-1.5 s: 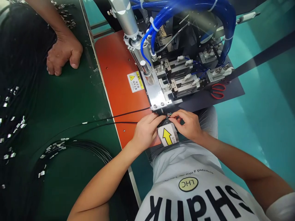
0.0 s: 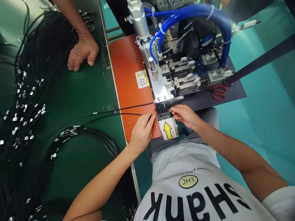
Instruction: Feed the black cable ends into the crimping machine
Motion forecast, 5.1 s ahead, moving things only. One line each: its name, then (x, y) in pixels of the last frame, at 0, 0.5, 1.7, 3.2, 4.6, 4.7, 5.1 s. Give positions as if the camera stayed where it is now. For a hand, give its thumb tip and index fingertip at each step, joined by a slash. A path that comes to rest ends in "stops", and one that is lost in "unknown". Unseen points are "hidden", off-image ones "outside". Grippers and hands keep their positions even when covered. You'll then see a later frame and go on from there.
black cable with white label: (113, 114) (110, 121) (123, 107) (107, 78) stops
black cable with white label: hidden hidden hidden (96, 171) (117, 146) (116, 147) (114, 143)
left hand: (151, 126)/(157, 115) (153, 129)/(158, 118) (107, 118)/(107, 107) (91, 142)/(89, 143) (167, 140)/(172, 133) (167, 139)/(171, 133) (165, 136)/(168, 130)
right hand: (169, 108)/(173, 111) (170, 110)/(174, 113) (196, 126)/(195, 126) (179, 163)/(177, 149) (180, 128)/(175, 129) (177, 132)/(175, 132) (171, 133)/(171, 131)

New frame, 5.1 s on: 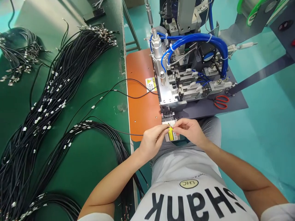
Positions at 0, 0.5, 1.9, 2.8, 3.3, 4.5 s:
black cable with white label: (124, 133) (122, 136) (128, 137) (129, 137) (129, 137) (127, 112)
left hand: (167, 133)/(171, 128) (171, 128)/(173, 128) (173, 124)/(170, 125) (172, 123)/(170, 126) (173, 123)/(171, 127) (164, 114)/(169, 112)
right hand: (173, 130)/(174, 129) (171, 128)/(174, 131) (173, 123)/(173, 124) (172, 125)/(173, 126) (172, 124)/(171, 124) (173, 109)/(175, 112)

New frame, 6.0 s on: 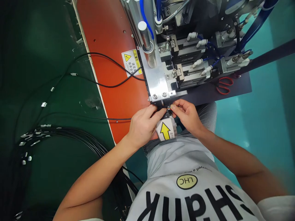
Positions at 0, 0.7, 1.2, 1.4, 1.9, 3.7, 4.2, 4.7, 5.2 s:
black cable with white label: (94, 118) (93, 117) (92, 117) (93, 116) (93, 115) (70, 73) stops
black cable with white label: hidden hidden hidden hidden hidden (96, 177) outside (80, 164) (94, 162)
left hand: (159, 116)/(165, 110) (157, 116)/(165, 111) (157, 116)/(163, 112) (157, 117)/(162, 112) (153, 119)/(158, 113) (85, 173)/(88, 176) outside (161, 150)/(159, 144) (174, 142)/(175, 131)
right hand: (169, 105)/(172, 109) (172, 108)/(173, 110) (171, 107)/(171, 109) (171, 106)/(173, 109) (177, 111)/(173, 107) unknown

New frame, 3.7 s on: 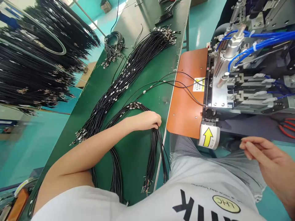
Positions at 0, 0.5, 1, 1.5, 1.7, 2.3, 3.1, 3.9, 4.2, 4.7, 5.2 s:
black cable with white label: (159, 134) (171, 161) (174, 114) (182, 115) (181, 115) (181, 116) (179, 116) (179, 117) (179, 117) (177, 113) (178, 107)
left hand: (157, 128)/(157, 131) (167, 157)/(166, 158) (210, 133)/(208, 131) (223, 129)/(225, 124) (223, 128)/(224, 121) (226, 121)/(222, 124) (221, 125)/(218, 124) (223, 125)/(217, 126) (224, 125)/(218, 126) (213, 123)/(216, 122) (208, 116)/(214, 116)

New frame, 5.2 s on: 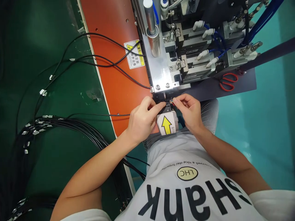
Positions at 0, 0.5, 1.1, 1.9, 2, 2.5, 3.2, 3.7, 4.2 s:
right hand: (173, 99)/(175, 103) (173, 99)/(175, 102) (173, 99)/(175, 102) (173, 98)/(172, 99) (173, 98)/(173, 101) (173, 97)/(174, 102) (176, 105)/(176, 105) (177, 101)/(176, 103) (183, 101)/(178, 99)

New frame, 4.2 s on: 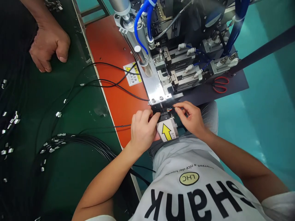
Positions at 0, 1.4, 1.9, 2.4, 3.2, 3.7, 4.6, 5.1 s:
black cable with white label: (108, 127) (106, 109) (81, 92) (86, 90) stops
black cable with white label: hidden hidden hidden (107, 166) (87, 168) (88, 145) (103, 141) (103, 142)
left hand: (156, 118)/(159, 113) (127, 118)/(133, 104) (62, 108)/(65, 108) (103, 165)/(105, 168) (72, 173)/(79, 173) (151, 145)/(148, 148) (163, 137)/(165, 137) (163, 136)/(164, 134)
right hand: (177, 108)/(173, 107) (187, 117)/(187, 118) unknown

